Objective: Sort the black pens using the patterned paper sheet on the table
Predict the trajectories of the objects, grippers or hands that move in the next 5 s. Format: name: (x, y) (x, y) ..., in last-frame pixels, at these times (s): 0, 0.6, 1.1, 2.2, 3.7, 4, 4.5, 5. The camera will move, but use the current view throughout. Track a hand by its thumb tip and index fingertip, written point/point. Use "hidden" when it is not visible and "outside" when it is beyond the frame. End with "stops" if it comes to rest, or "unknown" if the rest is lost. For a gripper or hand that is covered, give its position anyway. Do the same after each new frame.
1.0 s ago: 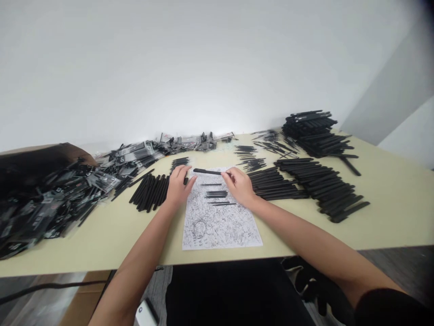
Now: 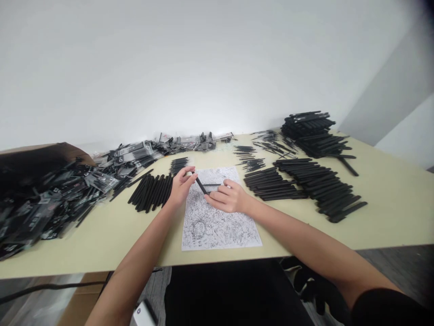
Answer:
black pen: (201, 185) (177, 189) hidden hidden hidden hidden hidden hidden
left hand: (197, 174)/(195, 169) (179, 172)/(181, 167) (170, 181)/(178, 174) (168, 179)/(172, 171) (169, 178)/(167, 173) (166, 181)/(167, 176) (172, 176)/(169, 172) (177, 175)/(174, 172)
right hand: (210, 199)/(206, 203) (215, 187)/(211, 189) (243, 176)/(240, 177) (249, 176)/(245, 179) (246, 175)/(243, 178) (243, 174)/(241, 175) (236, 175)/(233, 175) (219, 186)/(215, 191)

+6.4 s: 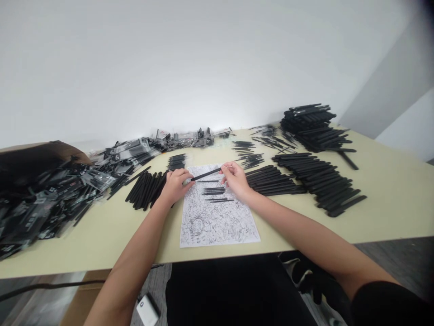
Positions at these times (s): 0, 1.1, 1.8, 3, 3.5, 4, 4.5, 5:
left hand: (193, 181)/(193, 179) (190, 175)/(191, 174) (188, 174)/(189, 173) (189, 174)/(191, 173) stops
right hand: (221, 165)/(224, 168) (224, 163)/(227, 176) (221, 172)/(220, 168) (217, 177)/(215, 173) (216, 179)/(215, 176) (214, 178)/(214, 177) (214, 177)/(213, 178) (214, 178)/(212, 174)

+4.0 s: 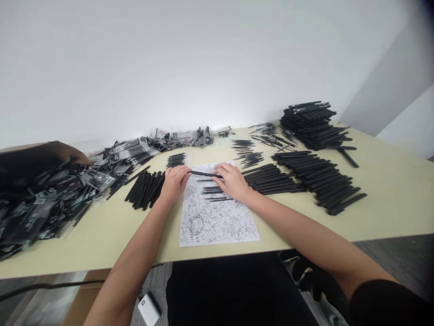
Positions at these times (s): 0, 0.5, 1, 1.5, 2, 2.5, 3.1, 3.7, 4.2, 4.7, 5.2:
black pen: (205, 174) (203, 175) (203, 174) (203, 174) (201, 174) (198, 173) (194, 170) (190, 168) (199, 175) (162, 171) (191, 170)
left hand: (190, 174)/(191, 172) (191, 174)/(192, 172) (191, 174)/(192, 172) (192, 175)/(193, 173) (192, 175)/(193, 173) (189, 174)/(191, 172) (185, 172)/(187, 169) (182, 170)/(184, 169) (192, 175)/(194, 174) (167, 165)/(168, 163) (186, 172)/(188, 170)

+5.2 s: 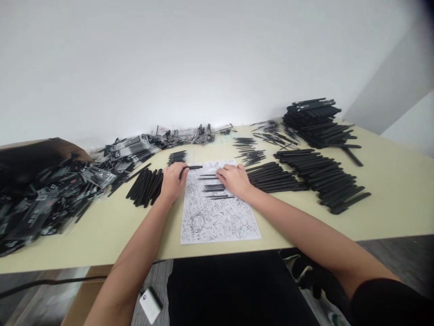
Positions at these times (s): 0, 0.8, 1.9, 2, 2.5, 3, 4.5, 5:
black pen cap: hidden hidden (223, 180) (233, 168) hidden hidden (225, 174) (226, 174)
thin pen refill: (224, 197) (224, 197) (224, 186) (230, 181) (237, 178) (237, 177) (216, 176) (215, 176)
right hand: (218, 174)/(219, 177) (210, 189)/(211, 191) (215, 179)/(215, 182) (221, 169)/(221, 173) (229, 171)/(232, 169) (230, 167)/(236, 170) (212, 182)/(213, 179) (212, 179)/(214, 180)

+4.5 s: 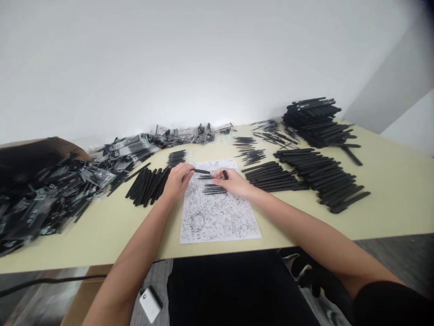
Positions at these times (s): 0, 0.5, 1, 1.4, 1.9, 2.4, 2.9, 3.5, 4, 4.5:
black pen: (200, 171) (200, 171) (200, 171) (200, 172) (201, 174) (201, 178) (204, 182) (205, 182) (195, 170) (194, 170)
thin pen refill: (216, 176) (215, 176) (215, 176) (215, 177) (214, 178) (212, 180) (210, 182) (211, 183) (204, 170) (204, 169)
left hand: (193, 171)/(196, 170) (193, 171)/(196, 170) (193, 171)/(196, 170) (192, 171)/(196, 170) (195, 173)/(197, 172) (199, 181)/(203, 178) (207, 185)/(210, 184) (206, 184)/(209, 183) (193, 173)/(195, 172) (192, 172)/(194, 172)
right hand: (211, 181)/(213, 178) (212, 179)/(214, 179) (212, 180)/(214, 180) (212, 181)/(213, 181) (211, 181)/(212, 180) (210, 184)/(214, 183) (210, 186)/(213, 185) (210, 181)/(214, 176) (214, 176)/(221, 168) (216, 173)/(222, 166)

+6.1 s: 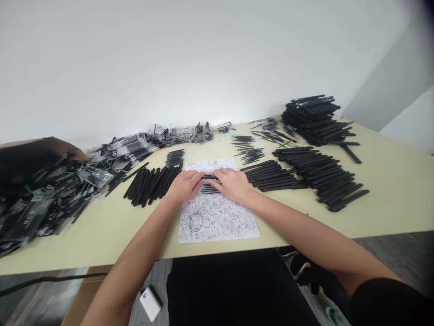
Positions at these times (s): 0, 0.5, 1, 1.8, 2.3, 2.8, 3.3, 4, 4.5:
right hand: (208, 181)/(214, 178) (209, 181)/(211, 177) (212, 184)/(206, 177) (213, 180)/(206, 175) (213, 180)/(205, 176) (211, 179)/(207, 175) stops

